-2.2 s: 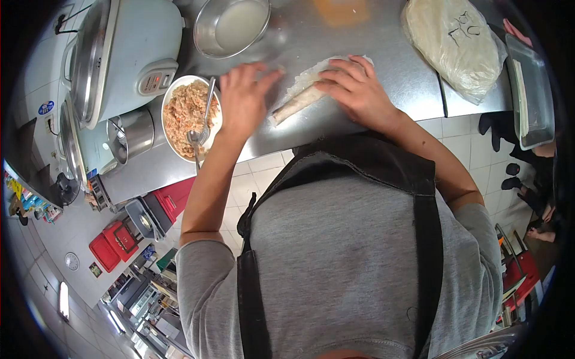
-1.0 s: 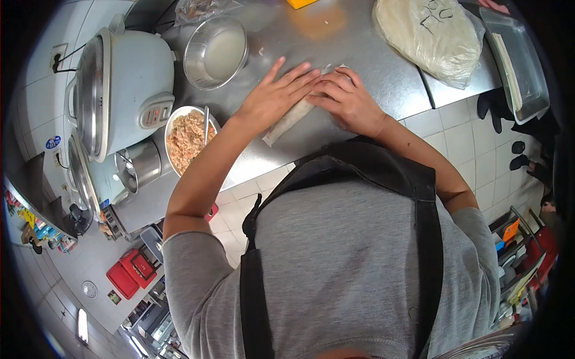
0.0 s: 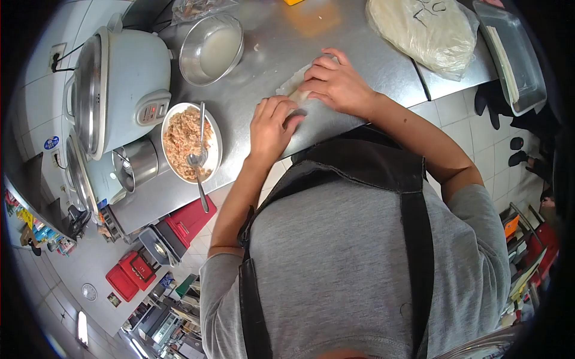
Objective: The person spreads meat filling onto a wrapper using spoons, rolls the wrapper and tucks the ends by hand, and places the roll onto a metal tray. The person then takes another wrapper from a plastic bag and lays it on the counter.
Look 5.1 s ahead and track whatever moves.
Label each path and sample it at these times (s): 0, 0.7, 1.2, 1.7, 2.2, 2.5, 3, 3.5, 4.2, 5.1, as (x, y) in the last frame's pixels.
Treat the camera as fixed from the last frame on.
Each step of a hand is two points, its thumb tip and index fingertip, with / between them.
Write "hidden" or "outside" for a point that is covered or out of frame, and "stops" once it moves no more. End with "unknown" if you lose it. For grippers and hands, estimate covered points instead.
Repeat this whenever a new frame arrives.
filled spring roll: (299, 94) (290, 87) (293, 91) (316, 121) (309, 114) (296, 145) (288, 128) (286, 121) (281, 115) (289, 113)
left hand: (298, 117)/(294, 107) (291, 97)/(289, 89) (292, 101)/(287, 90) (311, 141)/(313, 127) (297, 144)/(279, 116) (242, 147)/(238, 114) (285, 150)/(271, 132) (283, 138)/(270, 129) (265, 138)/(272, 121) (281, 128)/(269, 115)
right hand: (311, 98)/(305, 89) (290, 66)/(290, 64) (300, 93)/(295, 86) (326, 129)/(318, 123) (309, 134)/(295, 119) (287, 148)/(297, 134) (263, 151)/(271, 136) (260, 144)/(267, 125) (260, 138)/(270, 119) (260, 138)/(264, 117)

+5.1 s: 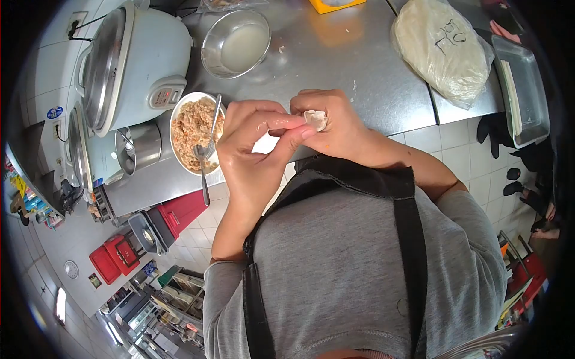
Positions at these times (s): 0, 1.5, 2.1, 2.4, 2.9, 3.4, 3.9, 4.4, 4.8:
filled spring roll: (315, 119) (318, 141) (313, 136) (314, 133) (315, 117) (327, 113) (313, 123) (308, 115) (308, 123)
left hand: (306, 133)/(298, 118) (303, 150)/(307, 145) (283, 162)/(308, 144) (283, 154)/(287, 120) (265, 129)/(278, 89) (282, 145)/(299, 109) (302, 143)/(307, 131) (299, 148)/(313, 130) (306, 132)/(288, 128)
right hand: (283, 139)/(288, 119) (285, 157)/(288, 141) (287, 150)/(291, 141) (284, 152)/(299, 142) (420, 160)/(320, 79) (294, 142)/(297, 128) (285, 147)/(281, 123) (283, 133)/(294, 124) (278, 138)/(293, 126)

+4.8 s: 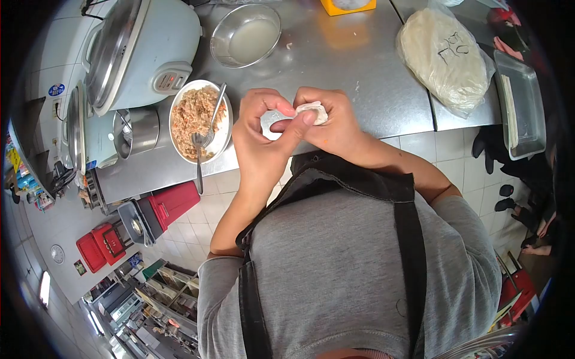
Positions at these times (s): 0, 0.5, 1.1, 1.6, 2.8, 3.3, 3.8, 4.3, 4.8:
filled spring roll: (313, 112) (314, 121) (317, 141) (319, 145) (344, 85) (357, 104) (341, 96) (332, 113) (333, 112)
left hand: (310, 120)/(293, 114) (300, 124)/(300, 115) (305, 145)/(307, 135) (303, 146)/(314, 139) (273, 109)/(282, 87) (255, 116)/(261, 101) (305, 137)/(294, 87) (341, 135)/(343, 104) (338, 120)/(338, 107)
right hand: (281, 124)/(297, 115) (283, 134)/(289, 120) (290, 174)/(294, 151) (297, 176)/(294, 153) (309, 115)/(307, 78) (381, 110)/(384, 90) (330, 115)/(329, 97) (293, 122)/(303, 110) (298, 114)/(316, 114)

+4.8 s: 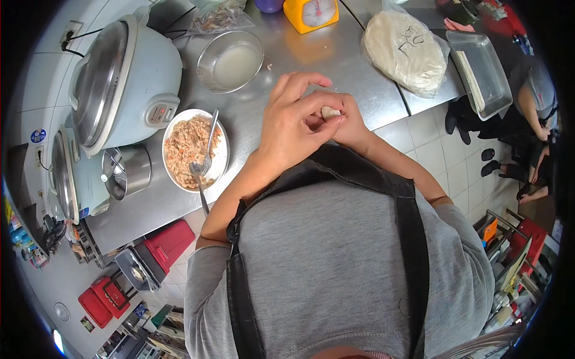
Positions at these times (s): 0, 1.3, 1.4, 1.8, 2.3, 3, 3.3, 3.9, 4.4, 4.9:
filled spring roll: (331, 113) (361, 112) (362, 109) (363, 98) (356, 95) (425, 90) (472, 63) (474, 78) stops
left hand: (337, 118)/(336, 106) (350, 114)/(360, 106) (351, 112)/(361, 106) (355, 106)/(362, 96) (323, 101)/(333, 74) (407, 86)/(420, 76) (430, 46)/(444, 22) (385, 60)/(383, 37) (382, 57)/(382, 35) (338, 94)/(336, 71)
right hand: (300, 121)/(314, 119) (328, 124)/(328, 118) (330, 123)/(330, 118) (332, 116)/(339, 112) (335, 115)/(338, 109) (417, 108)/(405, 78) (470, 77)/(468, 68) (472, 78)/(472, 74) (471, 76)/(473, 67) (428, 74)/(428, 66)

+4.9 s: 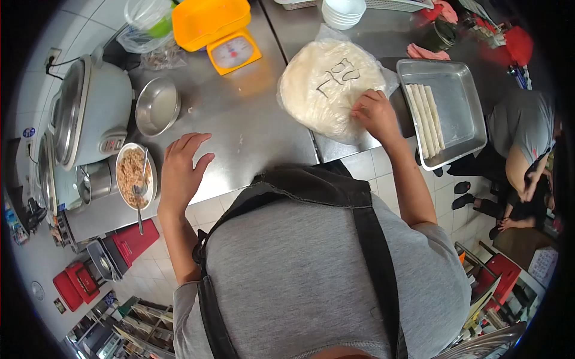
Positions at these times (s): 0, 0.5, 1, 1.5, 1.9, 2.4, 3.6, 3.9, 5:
plastic bag of wrappers: (333, 88) (333, 86) (354, 61) (310, 90) (304, 94) (298, 98) (309, 96) (310, 96) (314, 104)
left hand: (210, 156)/(208, 135) (205, 182)/(203, 167) (268, 124)/(263, 97) (261, 115)/(256, 111) (252, 144)/(241, 131) (279, 134)/(283, 121) (173, 185)/(168, 179) (172, 181)/(158, 185) (297, 110)/(300, 102)
right hand: (355, 116)/(356, 106) (325, 117)/(313, 96) (361, 56)/(361, 48) (304, 115)/(306, 78) (260, 152)/(263, 136) (281, 148)/(278, 144) (346, 78)/(361, 59) (349, 74)/(350, 64) (290, 80)/(289, 85)

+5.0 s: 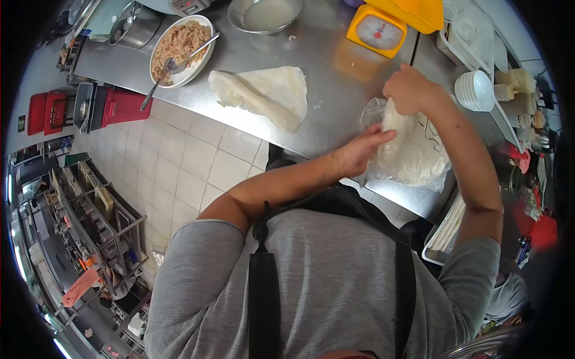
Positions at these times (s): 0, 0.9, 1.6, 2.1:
plastic bag of wrappers: (411, 144) (393, 125) stops
round white wrapper sheet: (265, 93) (254, 94) (251, 99) (263, 101)
left hand: (395, 134)/(396, 126) (228, 106)/(239, 86) (220, 60)/(233, 60) (257, 100)/(267, 76)
right hand: (402, 102)/(397, 104) (264, 88)/(270, 82) (229, 160)/(236, 144) (267, 103)/(280, 80)

